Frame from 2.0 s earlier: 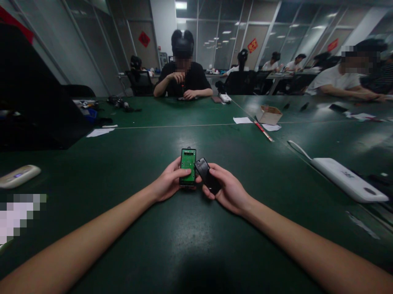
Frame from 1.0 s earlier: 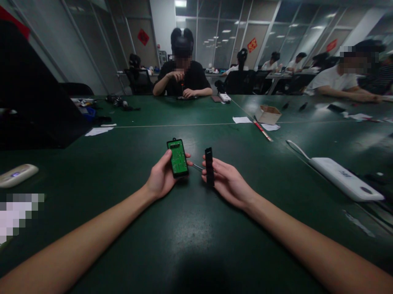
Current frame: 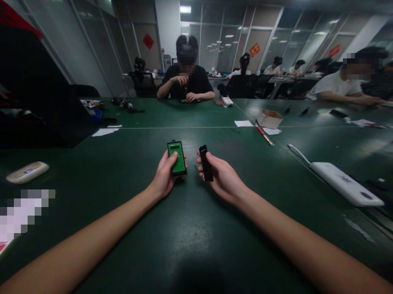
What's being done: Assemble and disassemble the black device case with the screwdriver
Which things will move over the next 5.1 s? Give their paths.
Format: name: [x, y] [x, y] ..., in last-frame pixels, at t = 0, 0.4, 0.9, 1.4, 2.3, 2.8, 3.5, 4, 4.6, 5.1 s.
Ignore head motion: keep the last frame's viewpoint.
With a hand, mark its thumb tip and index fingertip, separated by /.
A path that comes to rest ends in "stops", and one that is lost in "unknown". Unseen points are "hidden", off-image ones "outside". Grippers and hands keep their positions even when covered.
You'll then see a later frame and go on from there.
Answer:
black device case with green circuit board: [177, 158] [183, 160] [170, 156] [165, 156] [188, 165] [185, 167] [186, 167] [187, 169] [187, 166] [190, 169]
flat black case cover: [206, 163] [198, 155] [203, 155] [185, 177] [200, 165] [194, 168] [195, 169] [192, 171] [195, 168] [196, 172]
left hand: [178, 152]/[180, 152] [177, 151]/[185, 148] [177, 153]/[174, 150] [171, 151]/[168, 149] [198, 169]/[194, 158] [195, 168]/[193, 158] [196, 168]/[194, 159] [195, 166]/[193, 161] [197, 168]/[193, 157] [201, 172]/[198, 162]
right hand: [206, 152]/[199, 154] [198, 152]/[195, 145] [192, 156]/[190, 151] [188, 180]/[187, 180] [202, 159]/[200, 159] [198, 162]/[198, 161] [197, 163]/[197, 164] [196, 163]/[199, 167] [196, 166]/[194, 168] [192, 167]/[193, 169]

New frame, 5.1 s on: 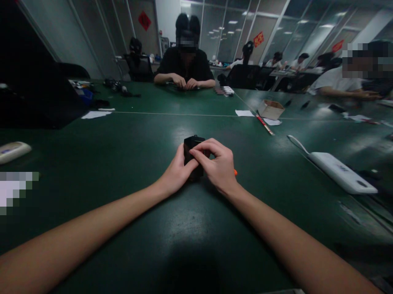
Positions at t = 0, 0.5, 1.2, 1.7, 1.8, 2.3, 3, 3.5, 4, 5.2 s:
black device case with green circuit board: [190, 153] [191, 156] [192, 159] [191, 159] [190, 160] [192, 159] [193, 161] [193, 159] [192, 160] [190, 153]
left hand: [201, 156]/[199, 147] [203, 165]/[200, 151] [201, 167]/[198, 144] [200, 162]/[198, 146] [199, 159]/[198, 147] [199, 157]/[198, 147] [200, 162]/[202, 151] [201, 164]/[201, 153] [198, 160]/[200, 155] [200, 160]/[194, 139]
right hand: [192, 150]/[193, 152] [192, 154]/[191, 156] [190, 157]/[190, 154] [192, 152]/[187, 150] [195, 150]/[187, 148] [202, 160]/[188, 157] [203, 159]/[192, 160] [203, 160]/[190, 163] [199, 160]/[193, 162] [197, 154]/[194, 155]

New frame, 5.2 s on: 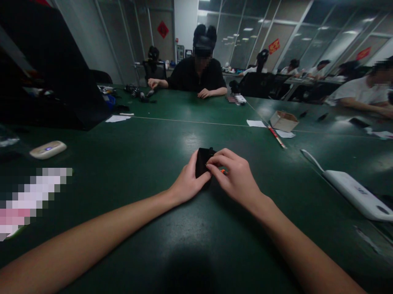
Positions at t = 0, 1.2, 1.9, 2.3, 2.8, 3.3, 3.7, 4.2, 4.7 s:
black device case with green circuit board: [202, 163] [206, 175] [199, 168] [195, 162] stops
flat black case cover: [209, 162] [208, 172] [200, 164] [199, 162] [196, 159] stops
orange and black screwdriver: [223, 171] [223, 171] [228, 169] [253, 158] [246, 173] [244, 171] [235, 177] [241, 163] [241, 164]
left hand: [212, 171]/[207, 150] [218, 181]/[217, 162] [206, 163]/[201, 150] [205, 167]/[198, 147] [201, 160]/[196, 147] [201, 158]/[195, 149] stops
right hand: [210, 165]/[207, 166] [216, 156]/[210, 153] [229, 174]/[231, 177] [251, 152]/[251, 153] [241, 174]/[243, 171] [240, 174]/[243, 171] [233, 184]/[232, 177] [243, 168]/[238, 158] [238, 169]/[234, 159]

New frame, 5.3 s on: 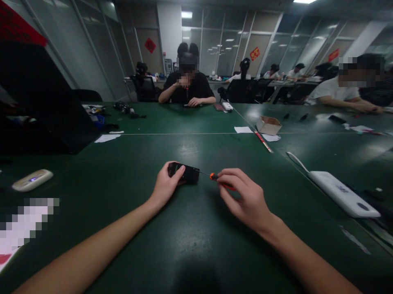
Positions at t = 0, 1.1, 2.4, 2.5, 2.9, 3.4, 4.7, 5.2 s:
black device case with green circuit board: [184, 174] [183, 175] [184, 175] [184, 175] [184, 174] [185, 184] [187, 185] [192, 195]
flat black case cover: [185, 171] [184, 171] [185, 172] [185, 172] [185, 171] [186, 180] [187, 182] [192, 192]
orange and black screwdriver: [218, 178] [212, 188] [209, 188] [209, 188] [210, 185] [231, 179] [215, 189] [210, 185]
left hand: [185, 167]/[181, 165] [184, 167]/[180, 165] [184, 168]/[181, 165] [185, 168]/[181, 165] [184, 167]/[180, 163] [183, 172]/[183, 171] [195, 188]/[191, 177] [201, 201]/[199, 180]
right hand: [222, 186]/[216, 182] [215, 190]/[210, 188] [212, 196]/[205, 185] [213, 194]/[206, 186] [217, 191]/[207, 187] [234, 181]/[230, 179] [217, 192]/[209, 189] [214, 190]/[206, 181]

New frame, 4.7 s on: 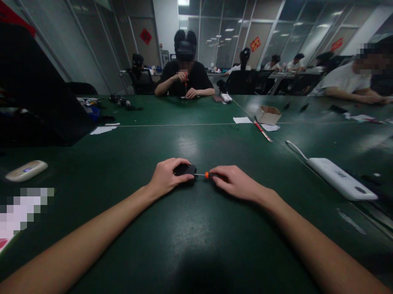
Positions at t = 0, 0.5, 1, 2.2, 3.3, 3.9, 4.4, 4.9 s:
black device case with green circuit board: [184, 173] [190, 181] [188, 181] [187, 180] [193, 181] [215, 172] [216, 169] [217, 167]
flat black case cover: [185, 170] [190, 178] [188, 177] [186, 174] [167, 152] [179, 156] [182, 159] [184, 157]
orange and black screwdriver: [213, 176] [208, 172] [207, 172] [213, 170] [197, 163] stops
left hand: [193, 176]/[189, 165] [198, 187]/[196, 168] [196, 184]/[192, 172] [193, 178]/[190, 169] [166, 148]/[179, 147] [180, 160]/[183, 157] [184, 163]/[187, 160] [184, 163]/[188, 159]
right hand: [215, 179]/[207, 176] [212, 176]/[204, 169] [209, 176]/[203, 169] [212, 173]/[210, 170] [204, 174]/[204, 160] [222, 157]/[207, 158] [222, 157]/[208, 156] [223, 154]/[208, 155]

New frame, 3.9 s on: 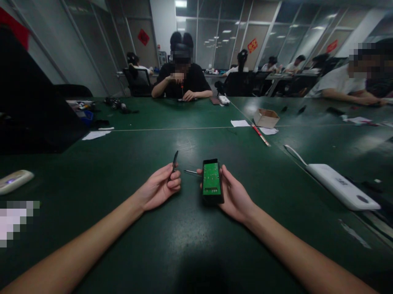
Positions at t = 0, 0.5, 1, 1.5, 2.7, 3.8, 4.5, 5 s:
black device case with green circuit board: [212, 181] [213, 178] [213, 177] [210, 181] [216, 188] [209, 173] [205, 175] [200, 178]
flat black case cover: [174, 165] [177, 169] [178, 167] [180, 170] [183, 181] [179, 176] [186, 168] [190, 172]
left hand: [175, 170]/[177, 167] [178, 174]/[181, 170] [179, 174]/[183, 169] [183, 177]/[183, 174] [202, 194]/[194, 187] [184, 162]/[190, 178] [196, 171]/[203, 167] [198, 176]/[203, 169]
right hand: [219, 165]/[203, 166] [219, 165]/[204, 164] [220, 163]/[205, 163] [217, 166]/[204, 164] [218, 171]/[204, 165] [213, 175]/[209, 156] [203, 182]/[210, 153] [198, 187]/[205, 154]

